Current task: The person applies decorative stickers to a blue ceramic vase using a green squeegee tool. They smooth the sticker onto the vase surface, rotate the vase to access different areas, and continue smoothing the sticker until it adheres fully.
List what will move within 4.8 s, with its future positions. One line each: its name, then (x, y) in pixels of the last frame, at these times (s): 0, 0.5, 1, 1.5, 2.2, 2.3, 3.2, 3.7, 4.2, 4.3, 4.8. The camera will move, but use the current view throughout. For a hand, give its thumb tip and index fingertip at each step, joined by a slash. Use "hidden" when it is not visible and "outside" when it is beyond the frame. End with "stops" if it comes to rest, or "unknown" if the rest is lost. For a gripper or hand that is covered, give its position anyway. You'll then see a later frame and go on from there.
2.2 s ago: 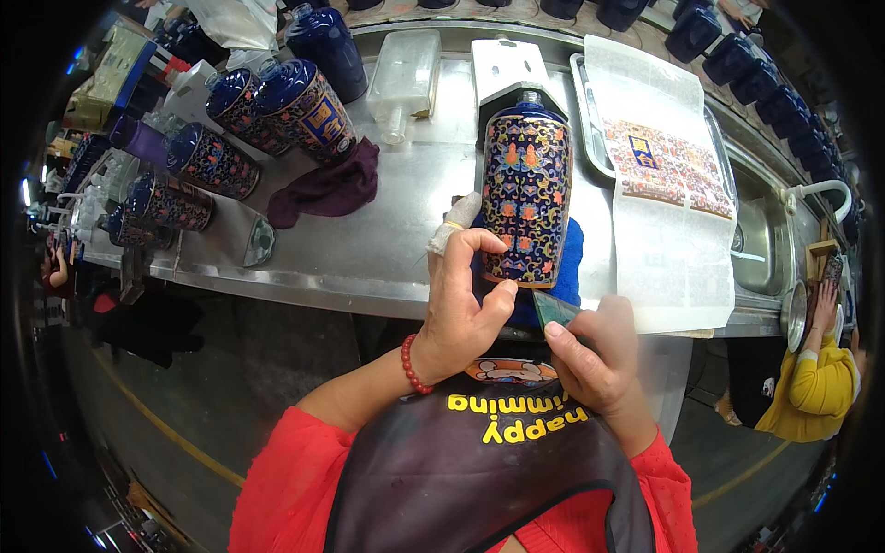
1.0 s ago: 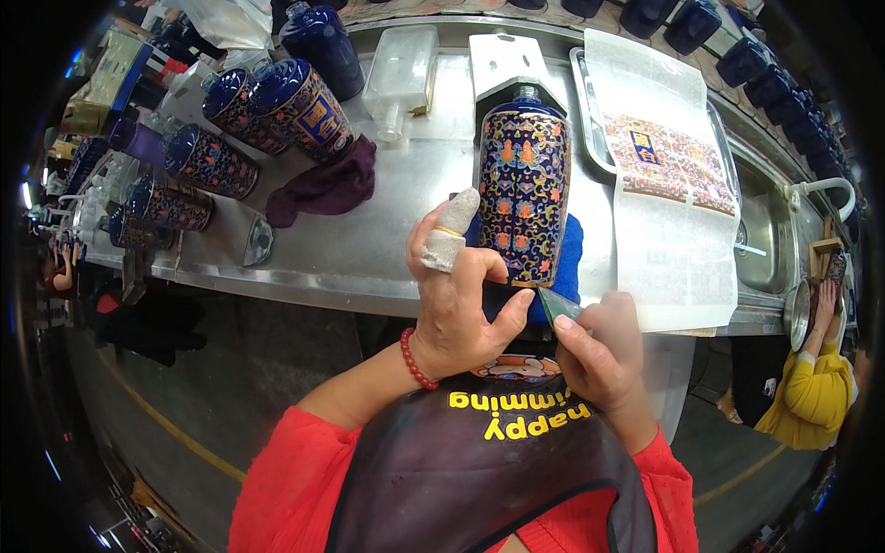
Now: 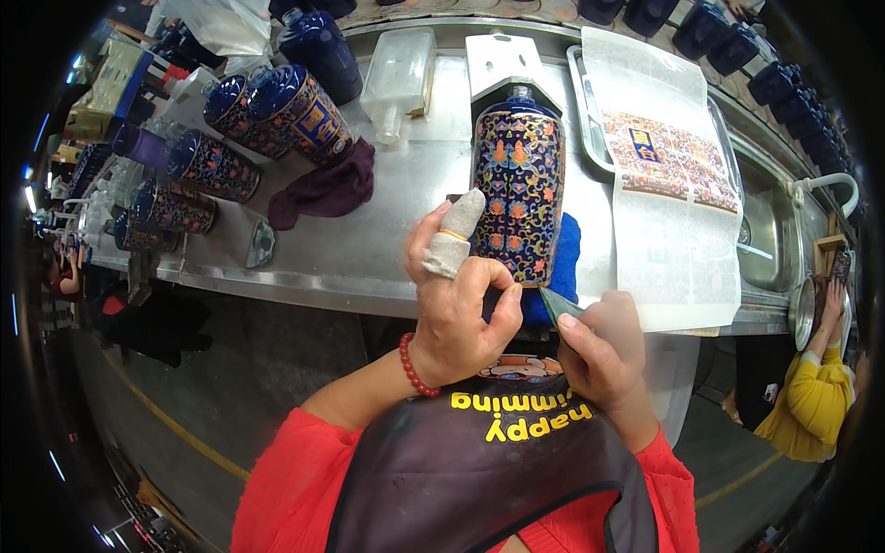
left hand: (508, 287)/(497, 281) (506, 308)/(515, 287) (491, 310)/(511, 295) (490, 310)/(513, 299) (489, 311)/(511, 298) (488, 311)/(511, 298) (499, 275)/(497, 253) stops
right hand: (563, 328)/(559, 322) (568, 327)/(564, 318) (554, 343)/(547, 319) (556, 339)/(546, 314) (556, 340)/(545, 314) (558, 338)/(546, 312) (563, 314)/(561, 304) (567, 317)/(568, 305) stops

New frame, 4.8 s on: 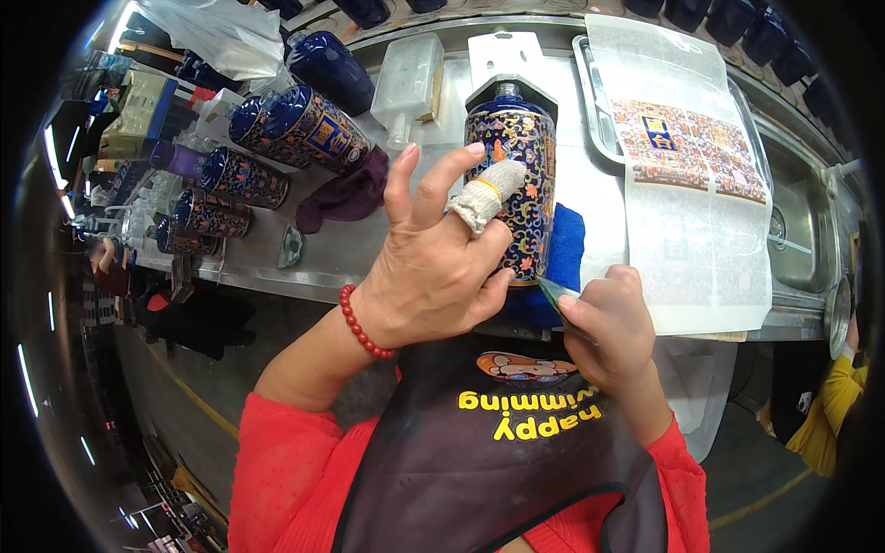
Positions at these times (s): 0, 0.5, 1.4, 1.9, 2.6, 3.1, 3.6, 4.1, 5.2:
green squeegee: (557, 294) (531, 290) (564, 305) (563, 300) (552, 301) (559, 303) (582, 301) hidden hidden
left hand: (495, 270)/(485, 251) (472, 251)/(464, 240) (499, 252)/(487, 237) (491, 276)/(482, 266) (503, 301)/(490, 275) (509, 283)/(487, 253) (506, 273)/(483, 237) (492, 271)/(474, 227) (505, 273)/(477, 207)
right hand: (571, 319)/(561, 303) (542, 332)/(531, 309) (571, 311)/(571, 281) (570, 304)/(569, 273) (556, 302)/(557, 273) (564, 308)/(570, 278) (586, 302)/(596, 271) (584, 297)/(571, 258) (559, 307)/(522, 274)

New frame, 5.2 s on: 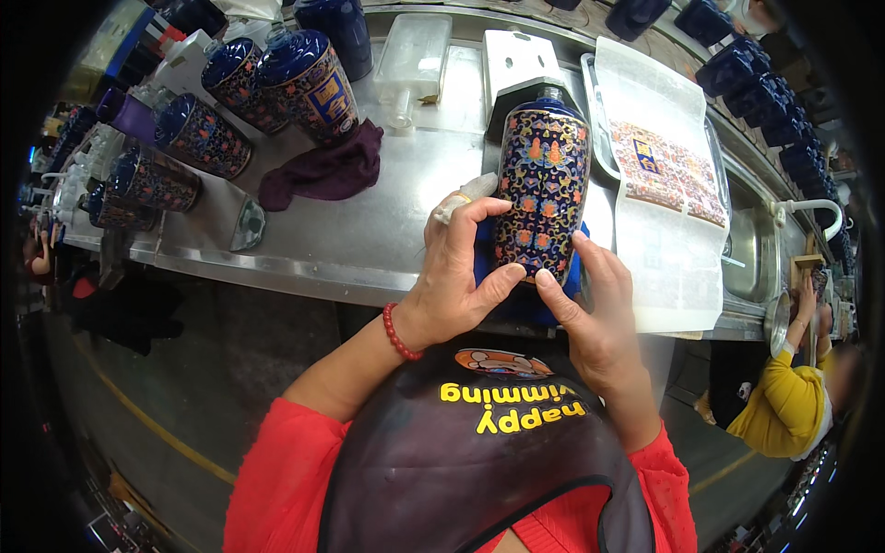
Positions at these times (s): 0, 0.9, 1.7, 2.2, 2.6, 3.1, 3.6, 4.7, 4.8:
left hand: (516, 271)/(497, 201) (526, 266)/(508, 183) (523, 271)/(500, 183) (522, 271)/(497, 181) (517, 271)/(497, 183) (503, 285)/(505, 261) (507, 287)/(512, 272) (519, 276)/(501, 224) (518, 277)/(501, 225)
right hand: (563, 306)/(540, 274) (566, 304)/(539, 271) (578, 295)/(556, 258) (581, 298)/(557, 257) (590, 298)/(574, 258) (570, 324)/(571, 280) (577, 322)/(576, 283) (559, 323)/(542, 278) (558, 323)/(541, 278)

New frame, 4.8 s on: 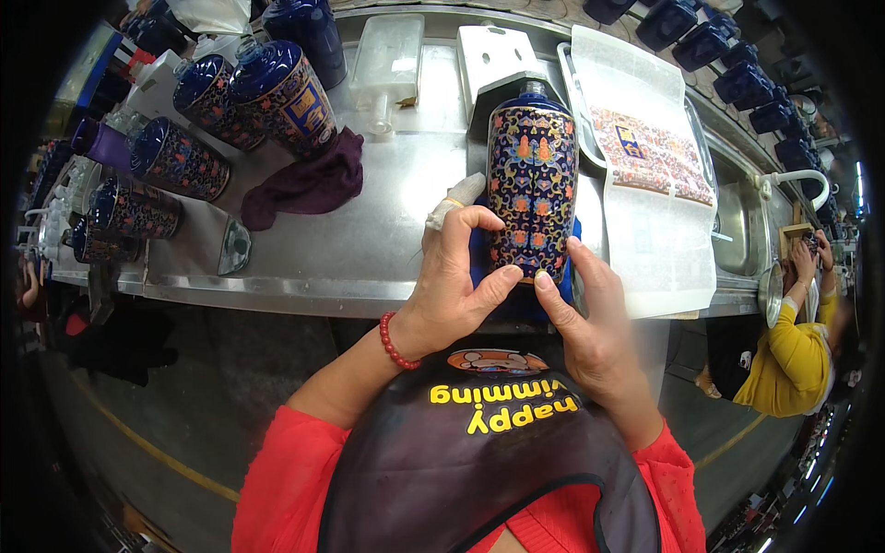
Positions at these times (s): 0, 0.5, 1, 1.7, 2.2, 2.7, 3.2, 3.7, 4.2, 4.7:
green squeegee: hidden hidden hidden (590, 282) (588, 287) (586, 292) (598, 276) (580, 271) (578, 269) (586, 269)
left hand: (514, 276)/(492, 225) (512, 278)/(491, 221) (499, 284)/(488, 221) (508, 287)/(492, 220) (506, 285)/(489, 219) (502, 286)/(487, 220) (497, 272)/(494, 210) (503, 271)/(500, 206) stops
right hand: (557, 318)/(537, 275) (560, 311)/(538, 276) (585, 303)/(568, 272) (591, 298)/(592, 254) (581, 298)/(582, 268) (588, 305)/(605, 267) (605, 281)/(611, 253) (590, 280)/(577, 243) (590, 278)/(578, 239) (593, 274)/(587, 237)

